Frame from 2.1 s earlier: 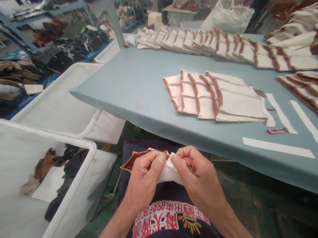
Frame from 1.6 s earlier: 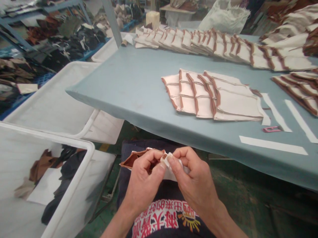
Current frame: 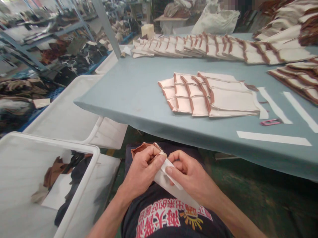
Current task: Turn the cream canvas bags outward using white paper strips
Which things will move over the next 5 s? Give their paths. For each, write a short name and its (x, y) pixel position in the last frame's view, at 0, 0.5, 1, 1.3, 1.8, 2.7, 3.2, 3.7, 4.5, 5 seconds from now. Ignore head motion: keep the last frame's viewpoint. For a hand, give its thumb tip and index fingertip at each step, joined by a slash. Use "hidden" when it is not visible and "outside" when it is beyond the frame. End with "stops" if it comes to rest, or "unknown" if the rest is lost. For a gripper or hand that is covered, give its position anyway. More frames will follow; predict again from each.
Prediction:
cream canvas bag with brown lining and white strip: (158, 169) (151, 174) (151, 170) (155, 166) (159, 166) (152, 171) (159, 174) (150, 169) (163, 164) (152, 155)
left hand: (165, 154)/(159, 165) (162, 158)/(152, 168) (157, 177)/(157, 190) (152, 172)/(152, 181) (156, 172)/(161, 168) (151, 177)/(142, 185) (168, 188)/(152, 190) (158, 174)/(142, 187) (161, 150)/(155, 170) (162, 153)/(162, 170)
right hand: (163, 167)/(169, 167) (200, 170)/(199, 163) (151, 199)/(160, 172) (155, 177)/(172, 177) (158, 155)/(173, 173) (163, 173)/(169, 187) (167, 184)/(178, 199) (156, 168)/(173, 174) (172, 150)/(166, 155) (168, 156)/(172, 166)

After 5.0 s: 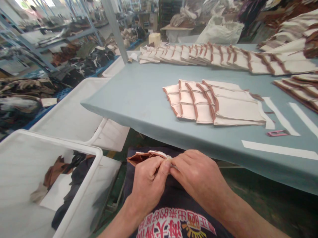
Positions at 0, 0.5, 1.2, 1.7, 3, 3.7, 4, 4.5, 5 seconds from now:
cream canvas bag with brown lining and white strip: (155, 160) (157, 185) (157, 184) (132, 202) (162, 191) (156, 191) (153, 196) (155, 199) (155, 201)
left hand: (166, 159)/(166, 176) (199, 213)/(197, 233) (142, 179)/(124, 191) (69, 165)/(73, 184) (158, 169)/(162, 178) (153, 165)/(155, 178) (152, 169)/(155, 183) (159, 173)/(152, 186) (152, 175)/(151, 185)
right hand: (172, 162)/(175, 173) (193, 204)/(191, 209) (185, 150)/(168, 147) (160, 164)/(170, 169) (171, 170)/(176, 168) (165, 162)/(162, 163) (163, 169)/(167, 171) (159, 173)/(166, 173) (162, 169)/(164, 174)

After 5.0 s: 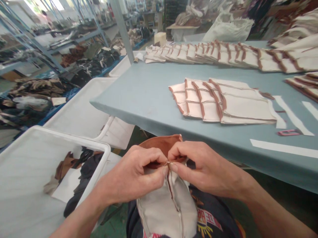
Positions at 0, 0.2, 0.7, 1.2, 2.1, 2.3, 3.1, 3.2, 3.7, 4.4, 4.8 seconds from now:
cream canvas bag with brown lining and white strip: (166, 190) (167, 189) (173, 181) (181, 178) (177, 179) (172, 180) (173, 189) (173, 190) (176, 193) (183, 187) (177, 180)
left hand: (162, 167)/(161, 176) (164, 164)/(161, 174) (165, 155)/(168, 159) (171, 157)/(176, 158) (174, 162)/(171, 170) (173, 163)/(167, 168) (184, 178)/(163, 186) (183, 177)/(165, 183) (162, 157)/(167, 182) (178, 170)/(164, 178) (156, 160)/(145, 172)
right hand: (172, 163)/(174, 167) (176, 161)/(176, 166) (180, 158)/(184, 162) (184, 154)/(184, 159) (191, 162)/(185, 168) (187, 161)/(182, 168) (180, 174)/(186, 181) (183, 174)/(187, 179) (183, 177)/(190, 180) (185, 167)/(189, 172) (191, 167)/(195, 162)

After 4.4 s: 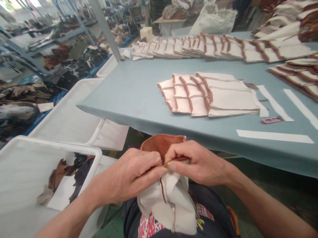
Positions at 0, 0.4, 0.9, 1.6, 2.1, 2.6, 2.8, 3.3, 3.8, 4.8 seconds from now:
cream canvas bag with brown lining and white strip: (167, 186) (163, 180) (169, 182) (169, 179) (171, 182) (169, 187) (168, 188) (167, 191) (167, 188) (166, 182)
left hand: (162, 170)/(148, 180) (141, 162)/(130, 176) (153, 157)/(156, 157) (164, 154)/(162, 165) (171, 157)/(164, 168) (176, 166)/(162, 170) (170, 166)/(160, 171) (166, 164)/(157, 178) (158, 155)/(148, 167) (161, 161)/(150, 170)
right hand: (170, 165)/(174, 171) (178, 165)/(181, 159) (169, 162)/(178, 164) (176, 157)/(179, 159) (167, 162)/(178, 159) (168, 161)/(178, 164) (167, 160)/(175, 163) (165, 161)/(171, 164) (162, 162)/(172, 162) (157, 163)/(169, 164)

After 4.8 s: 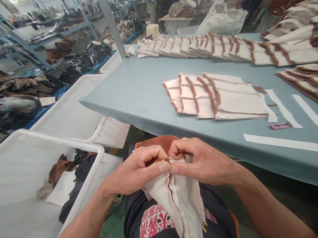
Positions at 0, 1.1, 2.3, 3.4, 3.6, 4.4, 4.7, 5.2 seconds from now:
cream canvas bag with brown lining and white strip: (175, 185) (179, 187) (174, 186) (172, 189) (175, 188) (184, 170) (180, 169) (179, 172)
left hand: (171, 163)/(158, 172) (162, 157)/(164, 164) (169, 166)/(160, 174) (172, 168)/(156, 179) (163, 171)/(148, 187) (166, 156)/(168, 154) (175, 156)/(171, 159) (180, 157)/(175, 158)
right hand: (166, 165)/(178, 166) (175, 160)/(184, 165) (181, 162)/(180, 173) (172, 168)/(179, 179) (179, 163)/(183, 168) (179, 162)/(187, 167) (178, 158)/(188, 159) (176, 157)/(187, 151)

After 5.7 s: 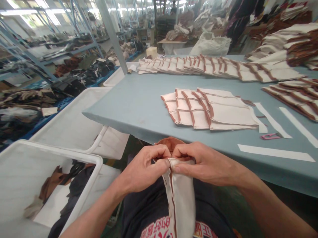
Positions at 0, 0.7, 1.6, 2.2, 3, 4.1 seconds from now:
cream canvas bag with brown lining and white strip: (179, 186) (174, 190) (170, 187) (171, 183) (170, 189) (167, 199)
left hand: (168, 165)/(165, 170) (172, 167)/(168, 176) (164, 166)/(163, 174) (164, 174)/(171, 172) (164, 178)/(162, 184) (164, 174)/(166, 178)
right hand: (174, 167)/(182, 171) (173, 173)/(182, 178) (173, 168)/(176, 172) (175, 177)/(180, 179) (181, 178)/(180, 188) (176, 176)/(173, 184)

